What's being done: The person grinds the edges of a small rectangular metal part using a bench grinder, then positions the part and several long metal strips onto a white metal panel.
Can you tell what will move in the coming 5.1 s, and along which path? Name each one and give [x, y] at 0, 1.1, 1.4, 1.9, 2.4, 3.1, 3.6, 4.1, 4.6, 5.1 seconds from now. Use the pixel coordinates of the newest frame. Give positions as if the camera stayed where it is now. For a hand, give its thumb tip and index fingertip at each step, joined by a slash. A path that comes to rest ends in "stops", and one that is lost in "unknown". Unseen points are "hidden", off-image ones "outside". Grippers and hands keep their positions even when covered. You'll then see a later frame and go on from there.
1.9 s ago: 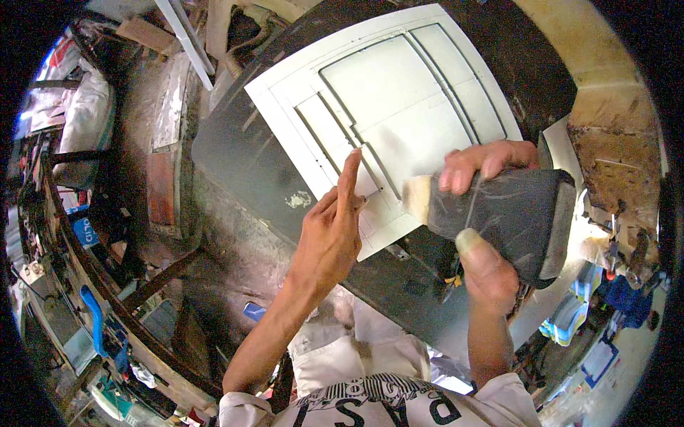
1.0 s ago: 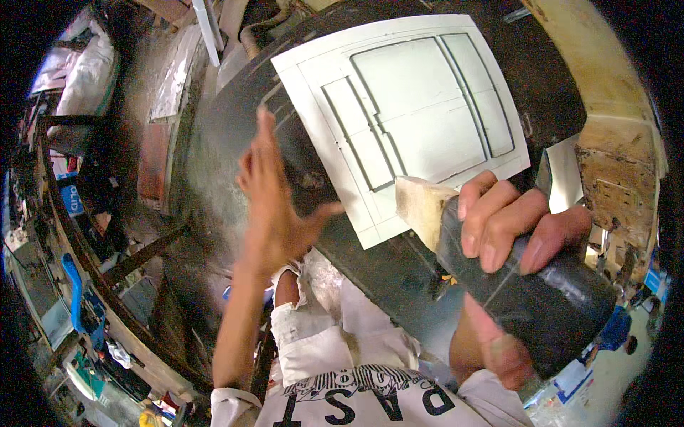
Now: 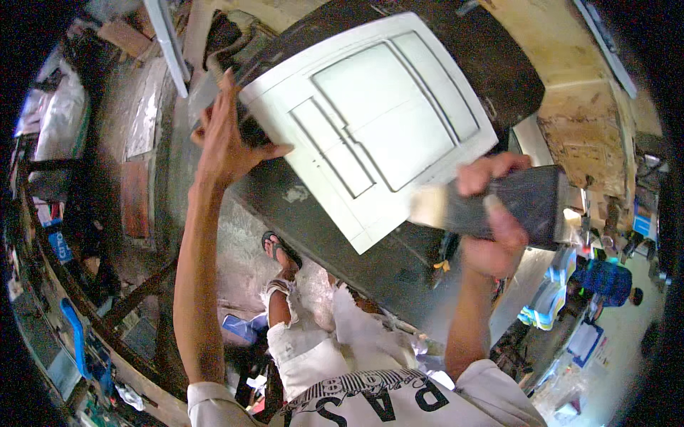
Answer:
white panel with metal outlines: [372, 126] [349, 127] [349, 129] [341, 137] [357, 172] [344, 169] [344, 169] [344, 169] [344, 169] hidden
black-wrapped wooden mallet block: [497, 206] [491, 240] [491, 240] [491, 240] [491, 240] [491, 240] [491, 240] [491, 240] hidden hidden
small pointed metal blade: hidden [401, 256] [404, 261] [378, 112] [378, 112] [378, 112] [378, 112] [378, 112] hidden hidden
left hand: [285, 151]/[229, 72] [193, 174]/[186, 159] [211, 170]/[202, 157] [277, 282]/[268, 270] [306, 331]/[306, 323] [421, 214]/[460, 183] [365, 207]/[405, 164] [289, 282]/[283, 265] [153, 275]/[135, 244] [79, 304]/[82, 308]
right hand: [476, 202]/[487, 162] [411, 259]/[424, 245] [413, 270]/[424, 262] [465, 180]/[473, 161] [463, 229]/[471, 198] [451, 272]/[456, 257] [445, 264]/[455, 258] [518, 386]/[557, 357] unknown

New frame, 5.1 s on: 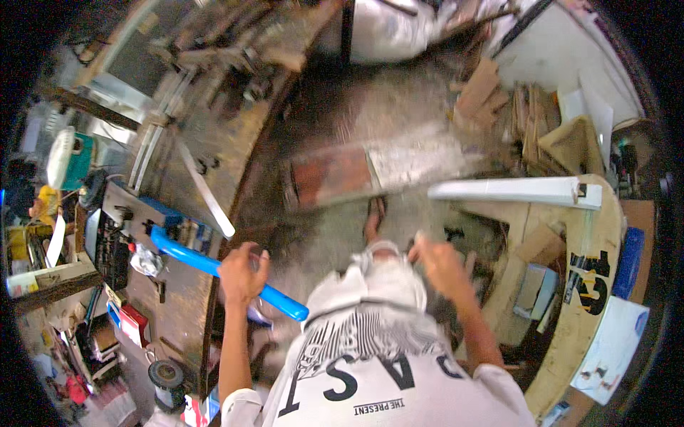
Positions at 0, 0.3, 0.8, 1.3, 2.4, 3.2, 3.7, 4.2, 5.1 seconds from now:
dark rectangular metal strip: hidden hidden hidden hidden [314, 1] outside [259, 23] [273, 18] [267, 19]
rusty lever of the metal shear: hidden [370, 11] [370, 11] [370, 11] [370, 11] [370, 11] [364, 32] outside outside
left hand: [265, 256]/[257, 251] [265, 258]/[260, 253] [294, 32]/[288, 27] outside outside outside [251, 4]/outside [263, 5]/outside [262, 9]/[265, 4]
right hand: [420, 244]/[417, 257] [424, 190]/[419, 190] [386, 8]/[386, 8] outside outside outside [386, 22]/[392, 27] outside outside

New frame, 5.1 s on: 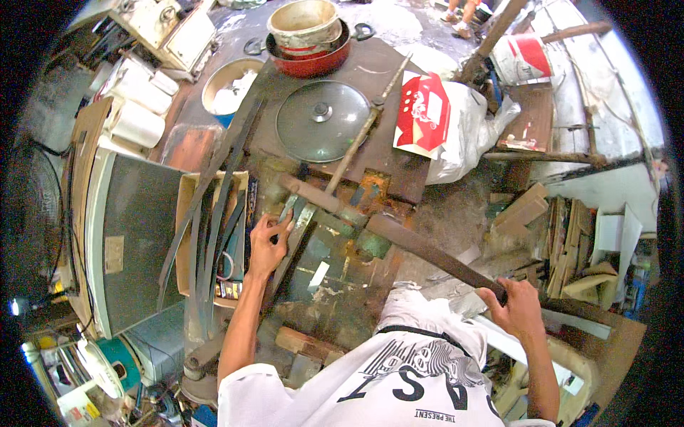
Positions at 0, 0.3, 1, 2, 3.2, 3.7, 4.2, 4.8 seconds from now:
dark rectangular metal strip: [291, 208] [292, 213] [288, 216] outside hidden outside outside outside
left hand: [288, 229]/[289, 215] [288, 232]/[289, 219] [286, 228]/[284, 216] outside outside outside outside outside
right hand: [479, 296]/[502, 294] [499, 304]/[536, 304] [452, 280]/[466, 278] outside outside outside outside outside

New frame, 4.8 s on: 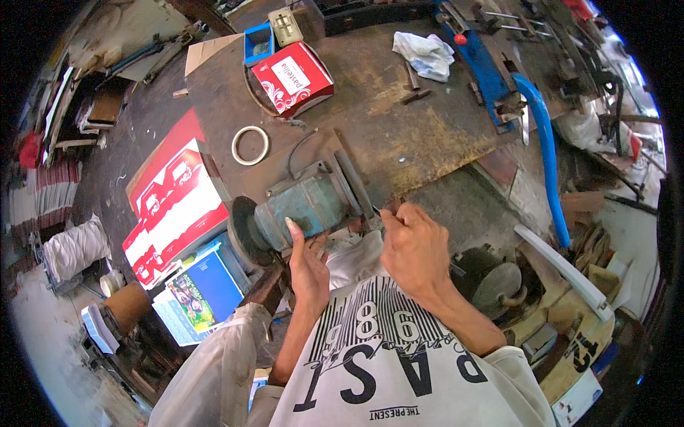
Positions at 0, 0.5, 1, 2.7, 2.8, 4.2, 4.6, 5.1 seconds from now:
small pointed metal blade: hidden hidden hidden [537, 387] [537, 387] [446, 411] [441, 416] [440, 414]
dark rectangular metal strip: [378, 211] [420, 239] [423, 207] [511, 259] [512, 277] [448, 384] [445, 382] [442, 383]
left hand: [292, 228]/[308, 222] [285, 228]/[303, 223] [281, 231]/[304, 225] [510, 268]/[508, 262] [515, 282]/[514, 271] [455, 380]/[456, 380] [450, 380]/[453, 379] [448, 381]/[452, 381]
right hand: [391, 235]/[388, 216] [428, 246]/[417, 221] [424, 205]/[415, 199] [514, 302]/[527, 295] [503, 316]/[515, 316] [446, 411]/[447, 413] [424, 393]/[423, 395] [423, 391]/[423, 393]

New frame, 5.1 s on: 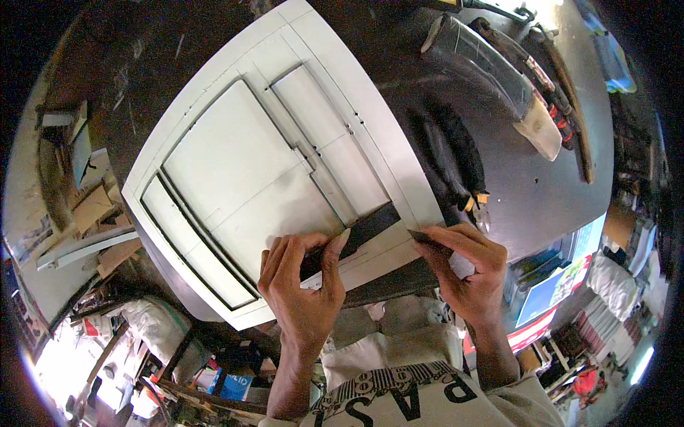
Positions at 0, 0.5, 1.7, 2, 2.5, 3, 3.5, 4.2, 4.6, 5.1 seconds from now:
small pointed metal blade: [420, 236] [375, 227] hidden hidden hidden hidden hidden hidden hidden hidden
dark rectangular metal strip: [355, 235] [354, 237] [182, 418] [136, 402] [142, 421] outside [212, 418] [197, 416] [190, 414] [190, 413]
left hand: [334, 239]/[324, 244] [333, 240]/[324, 242] [172, 417]/[156, 407] outside [151, 425]/[153, 423] outside [221, 424]/[221, 424] [201, 417]/[201, 418] stops
right hand: [428, 246]/[428, 228] [397, 248]/[389, 221] [206, 426]/[174, 402] [163, 422]/[158, 409] [147, 424]/[148, 421] [138, 388]/[139, 386] [156, 389]/[156, 381] [150, 419]/[142, 414] stops

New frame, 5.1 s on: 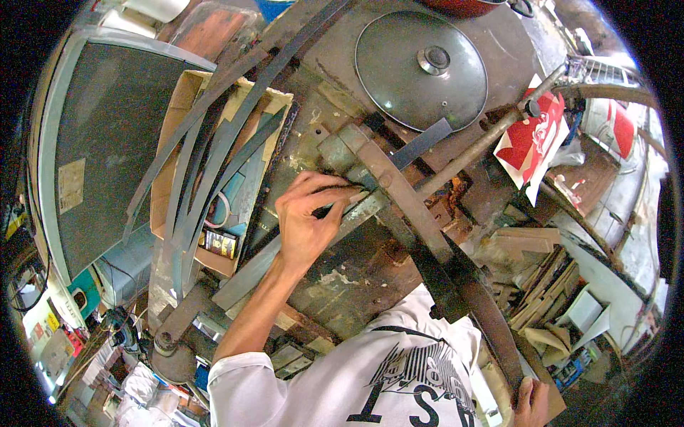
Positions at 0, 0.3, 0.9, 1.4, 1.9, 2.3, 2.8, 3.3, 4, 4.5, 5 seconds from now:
dark rectangular metal strip: [406, 155] [406, 155] [407, 155] [402, 154] [403, 157] [317, 171] [540, 376] outside outside outside outside
rusty lever of the metal shear: [492, 326] [490, 326] [487, 325] [484, 318] [480, 319] [454, 284] [520, 375] hidden hidden hidden hidden
left hand: [344, 196]/[355, 186] [343, 194]/[356, 186] [343, 194]/[359, 187] [352, 187]/[316, 156] [349, 187]/[317, 163] [327, 171]/[296, 143] [538, 380]/[540, 375] outside outside outside outside
right hand: [522, 378]/[520, 392] [521, 377]/[521, 387] [517, 374]/[514, 380] [513, 361]/[510, 359] [506, 359]/[506, 357] [482, 312]/[472, 316] [506, 387]/[528, 371] outside outside outside outside

